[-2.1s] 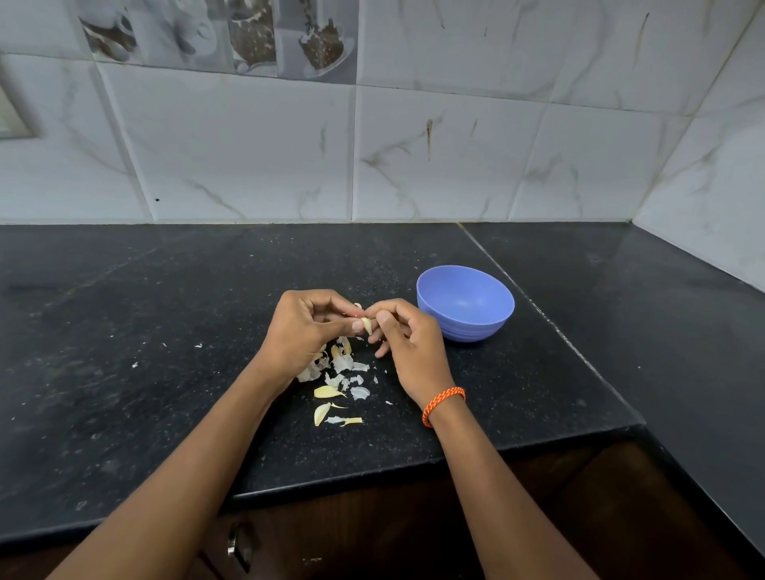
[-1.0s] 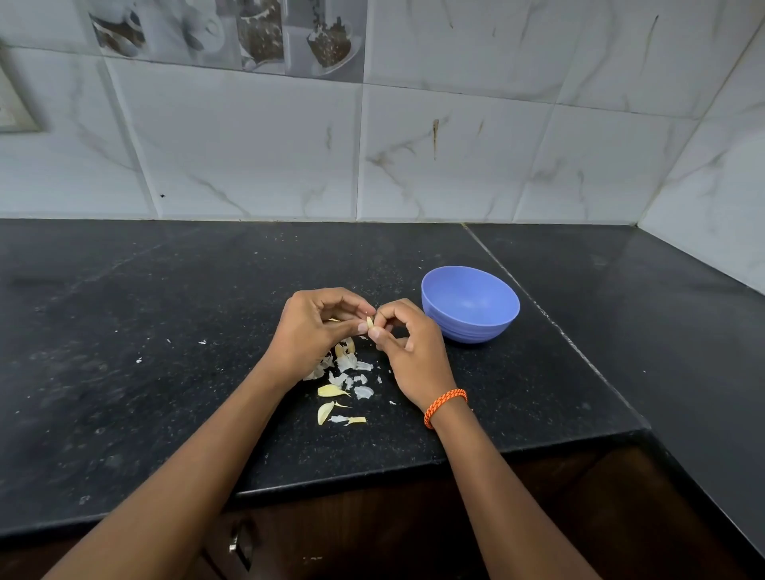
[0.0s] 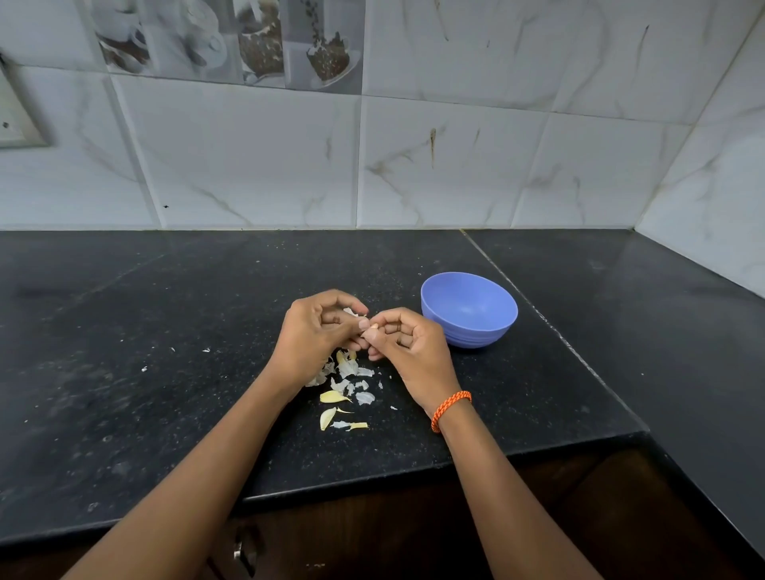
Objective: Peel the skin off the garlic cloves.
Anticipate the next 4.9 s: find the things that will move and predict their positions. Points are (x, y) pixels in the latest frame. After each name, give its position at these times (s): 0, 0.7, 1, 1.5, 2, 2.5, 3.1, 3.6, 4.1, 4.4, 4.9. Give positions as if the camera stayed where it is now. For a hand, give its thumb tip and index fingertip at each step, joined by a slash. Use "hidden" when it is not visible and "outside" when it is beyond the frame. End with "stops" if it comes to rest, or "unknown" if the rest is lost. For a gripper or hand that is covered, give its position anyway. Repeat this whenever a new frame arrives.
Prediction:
left hand: (365, 320)/(362, 312) (369, 328)/(376, 323) (366, 330)/(371, 328) (374, 333)/(374, 329) (369, 335)/(370, 338) (363, 331)/(365, 339) (368, 335)/(368, 342) (368, 330)/(375, 334) (368, 334)/(370, 344) (369, 331)/(369, 345) (367, 324)/(372, 335)
right hand: (371, 332)/(372, 325) (383, 326)/(383, 323) (380, 330)/(379, 327) (388, 325)/(388, 318) (380, 332)/(379, 327) (383, 330)/(382, 325) (383, 334)/(382, 331) (385, 330)/(384, 326) (378, 334)/(378, 332) (376, 333)/(377, 329) (384, 328)/(382, 320)

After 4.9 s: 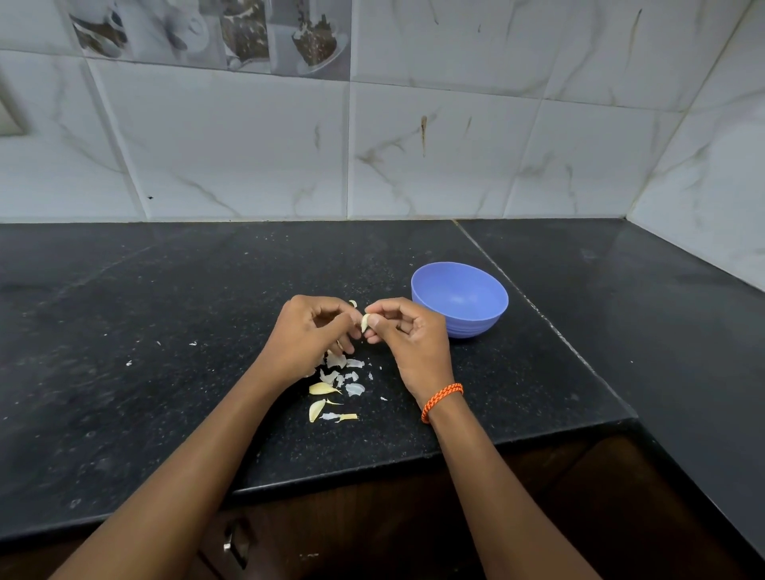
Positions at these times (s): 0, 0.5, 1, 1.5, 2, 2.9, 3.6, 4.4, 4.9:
small pale garlic clove: (365, 323) (362, 328) (372, 334) (371, 348) (364, 329) (362, 315) (364, 318) (364, 314) (365, 322)
left hand: (356, 315)/(362, 326) (357, 323)/(356, 331) (345, 317)/(358, 315) (340, 312)/(351, 315) (353, 325)/(364, 323) (359, 317)/(361, 314) (358, 321)/(361, 320) (353, 318)/(358, 315) (357, 322)/(363, 320)
right hand: (374, 319)/(371, 311) (371, 324)/(367, 318) (377, 325)/(373, 323) (376, 344)/(374, 349) (372, 328)/(372, 329) (361, 324)/(367, 320) (365, 318)/(366, 322) (364, 321)/(370, 313) (369, 323)/(372, 321)

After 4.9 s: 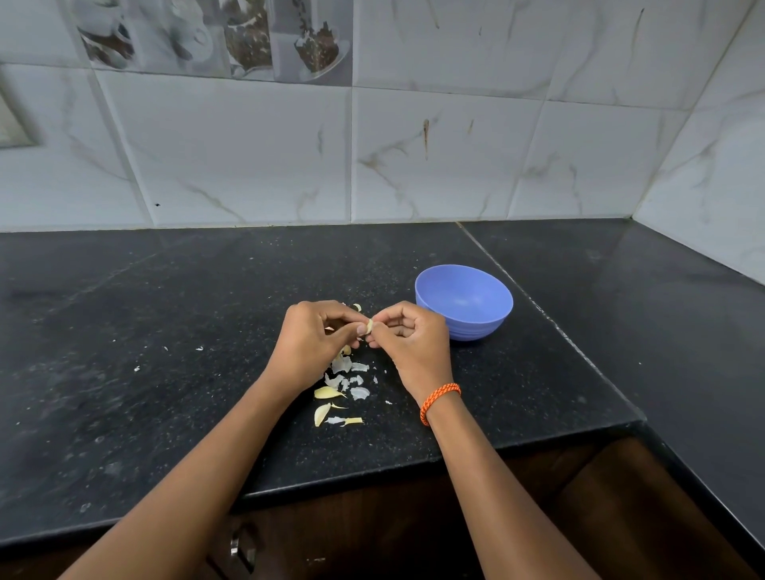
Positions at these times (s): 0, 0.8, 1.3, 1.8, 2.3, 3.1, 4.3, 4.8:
left hand: (361, 326)/(367, 324) (370, 324)/(378, 318) (371, 326)/(376, 318) (369, 323)/(374, 316) (356, 313)/(363, 310) (364, 317)/(360, 317) (356, 311)/(358, 313) (354, 312)/(355, 310)
right hand: (373, 326)/(376, 324) (379, 326)/(384, 327) (378, 327)/(381, 326) (382, 323)/(385, 326) (374, 314)/(373, 316) (366, 322)/(365, 321) (387, 320)/(369, 321) (371, 322)/(366, 323)

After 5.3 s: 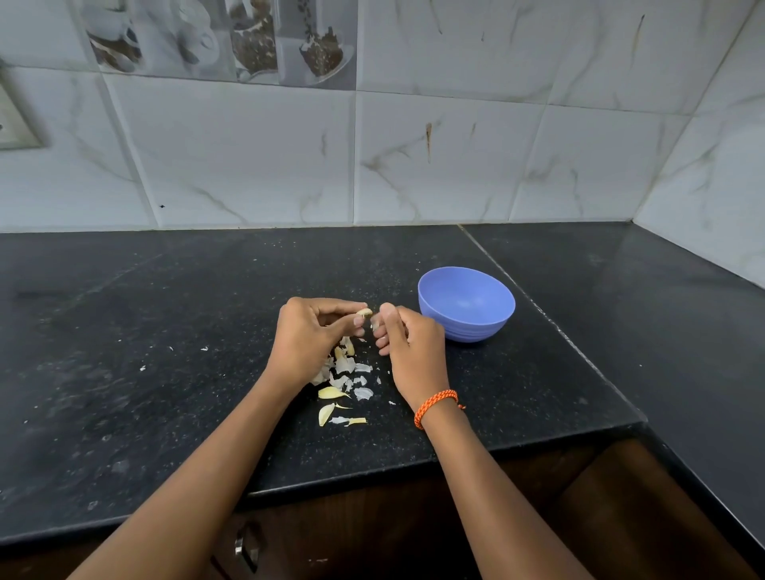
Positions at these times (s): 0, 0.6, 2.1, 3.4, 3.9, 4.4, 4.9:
small pale garlic clove: (365, 312) (365, 317) (365, 331) (371, 325) (367, 317) (375, 316) (374, 315)
left hand: (360, 318)/(359, 308) (362, 317)/(365, 312) (358, 336)/(377, 322) (364, 321)/(367, 326) (358, 318)/(361, 322) (365, 317)/(368, 319) (364, 320)/(366, 324)
right hand: (388, 307)/(376, 326) (367, 321)/(370, 318) (373, 326)/(368, 330) (380, 315)/(374, 327) (386, 319)/(371, 323) (375, 319)/(378, 320) (383, 321)/(376, 326)

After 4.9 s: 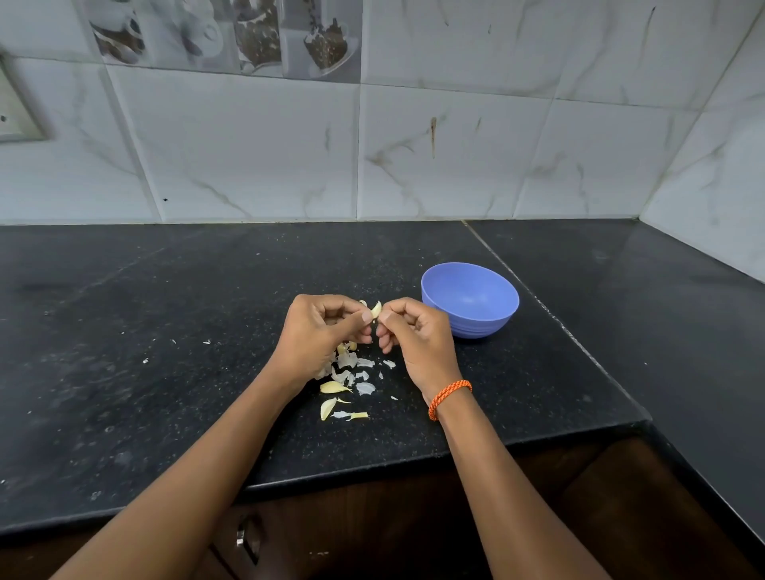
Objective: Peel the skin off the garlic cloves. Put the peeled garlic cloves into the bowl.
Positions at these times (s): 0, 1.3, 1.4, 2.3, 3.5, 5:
small pale garlic clove: (377, 310) (371, 315) (377, 314) (467, 289) (473, 308) (473, 308)
left hand: (366, 315)/(369, 319) (366, 315)/(362, 317) (362, 312)/(362, 314) (377, 298)/(383, 288) (338, 323)/(348, 319) (351, 321)/(357, 312)
right hand: (386, 316)/(379, 321) (375, 315)/(376, 311) (381, 314)/(378, 308) (479, 277)/(457, 278) (349, 338)/(354, 341) (383, 319)/(374, 308)

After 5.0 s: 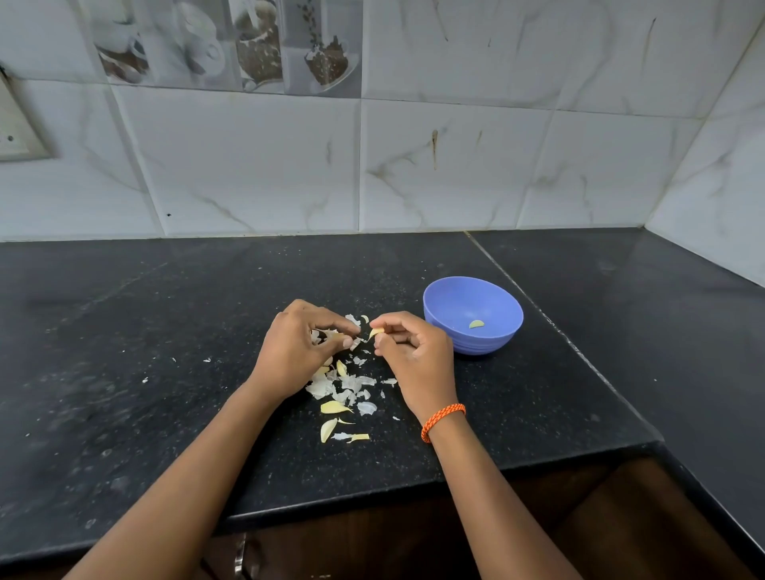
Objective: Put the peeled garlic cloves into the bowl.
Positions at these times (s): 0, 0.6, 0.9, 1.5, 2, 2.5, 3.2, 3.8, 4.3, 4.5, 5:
small yellowish garlic clove: (377, 332) (371, 338) (381, 343) (387, 356) (374, 341) hidden hidden (364, 333) (362, 328) (364, 331) (369, 329)
left hand: (351, 338)/(357, 330) (333, 328)/(356, 320) (345, 333)/(353, 318) (342, 332)/(352, 321) (342, 330)/(350, 311) (343, 329)/(352, 316) (341, 331)/(352, 320) (363, 338)/(362, 330) (359, 333)/(362, 331) (360, 336)/(363, 334) (363, 338)/(367, 329)
right hand: (384, 336)/(374, 326) (383, 337)/(379, 327) (391, 340)/(386, 333) (394, 350)/(377, 344) (378, 336)/(375, 335) (385, 345)/(375, 342) (395, 320)/(395, 330) (371, 333)/(374, 331) (375, 328)/(371, 325) (377, 329)/(373, 326) (383, 328)/(376, 324)

